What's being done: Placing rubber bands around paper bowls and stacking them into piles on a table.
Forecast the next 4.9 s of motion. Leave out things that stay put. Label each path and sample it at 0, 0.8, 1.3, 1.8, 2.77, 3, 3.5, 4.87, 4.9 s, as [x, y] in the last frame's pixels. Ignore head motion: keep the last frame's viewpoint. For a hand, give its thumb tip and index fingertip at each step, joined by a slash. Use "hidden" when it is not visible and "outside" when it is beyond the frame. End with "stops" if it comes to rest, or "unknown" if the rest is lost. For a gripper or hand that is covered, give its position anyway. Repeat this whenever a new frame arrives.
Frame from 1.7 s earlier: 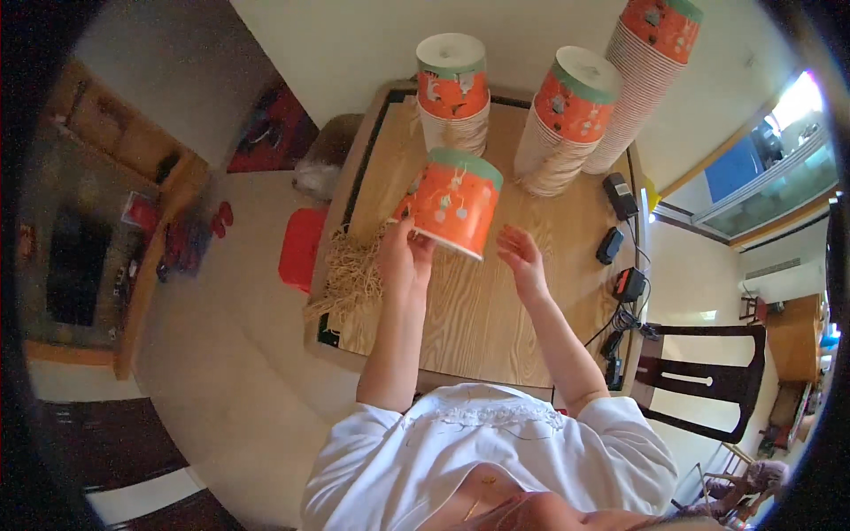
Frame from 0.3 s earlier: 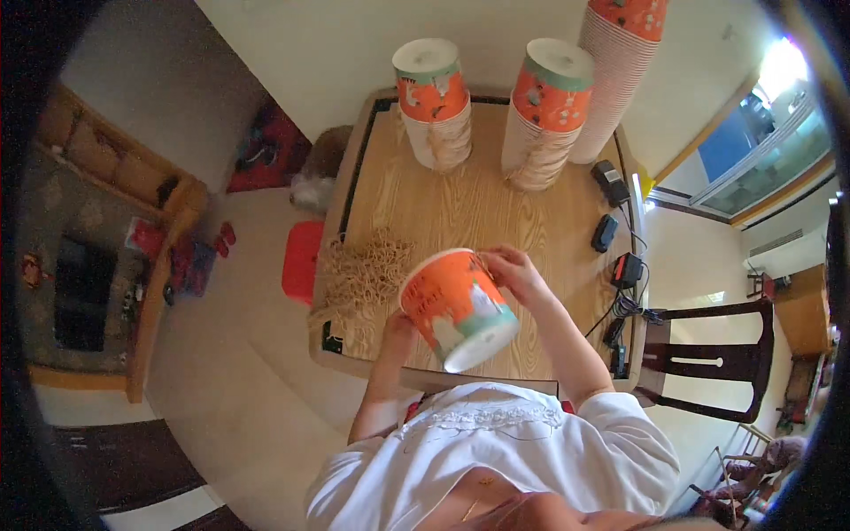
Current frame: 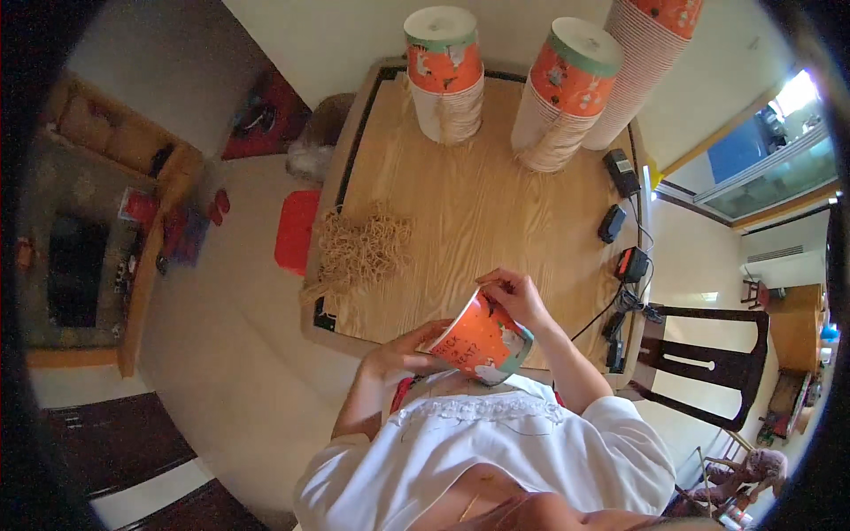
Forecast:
orange paper bowl with green band: [481, 337] [463, 336] [461, 341] [462, 337] [459, 305] [462, 288] [491, 206] [443, 25] [443, 25]
left hand: [440, 361]/[448, 323] [450, 296]/[450, 279] [451, 297]/[446, 295] [449, 313]/[449, 307] [424, 284]/[431, 282] [419, 262]/[430, 258] [378, 226]/[409, 210] [453, 98]/[440, 99] [453, 99]/[440, 99]
right hand: [485, 288]/[480, 286] [462, 295]/[461, 293] [462, 298]/[464, 296] [465, 305]/[464, 303] [497, 273]/[488, 270] [510, 258]/[492, 247] [536, 196]/[529, 201] outside outside

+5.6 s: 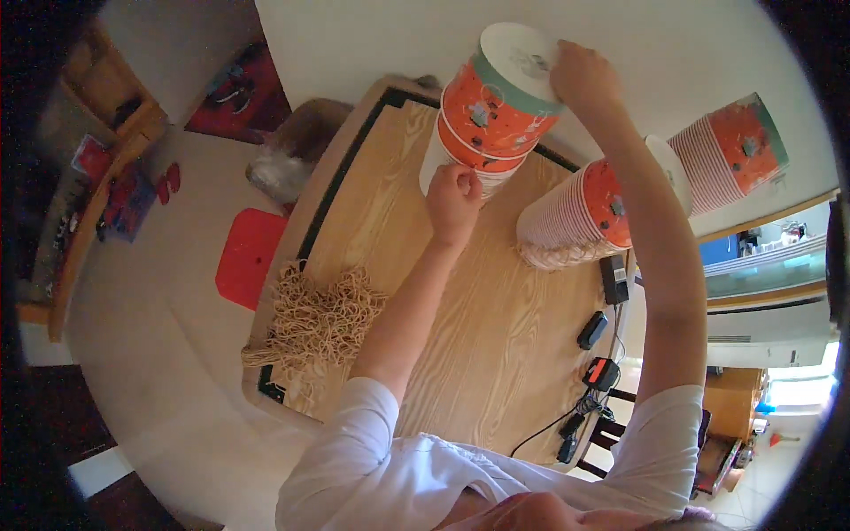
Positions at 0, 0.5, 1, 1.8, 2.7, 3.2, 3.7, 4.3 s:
orange paper bowl with green band: [503, 92] [501, 103] [495, 105] stops
orange paper bowl with green band: [624, 198] [624, 198] [624, 198] [623, 196] [727, 196] [523, 388] [540, 422] [507, 366]
orange paper bowl with green band: hidden hidden hidden hidden hidden [444, 383] [435, 391] [425, 365]
left hand: [473, 179]/[465, 173] [478, 179]/[472, 174] [475, 180]/[469, 176] [411, 342]/[411, 338] [425, 379]/[426, 373] [430, 392]/[447, 384] [407, 395]/[417, 389] [385, 354]/[393, 336]
right hand: [565, 64]/[560, 48] [529, 113]/[516, 80] [522, 119]/[512, 91] [634, 182]/[648, 150] [766, 260]/[778, 244] [567, 382]/[576, 376] [578, 394]/[581, 390] [458, 391]/[467, 385]

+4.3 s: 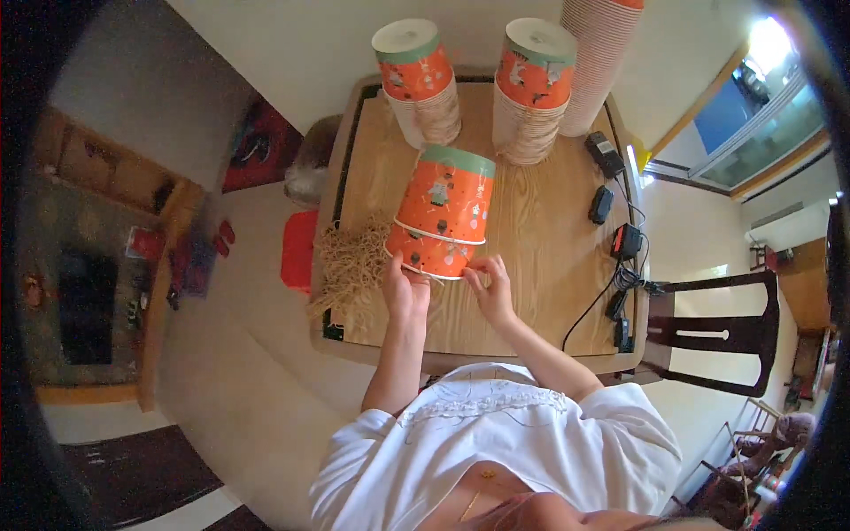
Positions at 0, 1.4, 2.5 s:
orange paper bowl with green band: [448, 195] [469, 212] [469, 212]
orange paper bowl with green band: [430, 254] [444, 283] [389, 241]
left hand: [395, 251]/[400, 239] [424, 300]/[424, 285] [402, 278]/[386, 260]
right hand: [467, 272]/[474, 264] [526, 242]/[533, 234] [446, 293]/[447, 287]

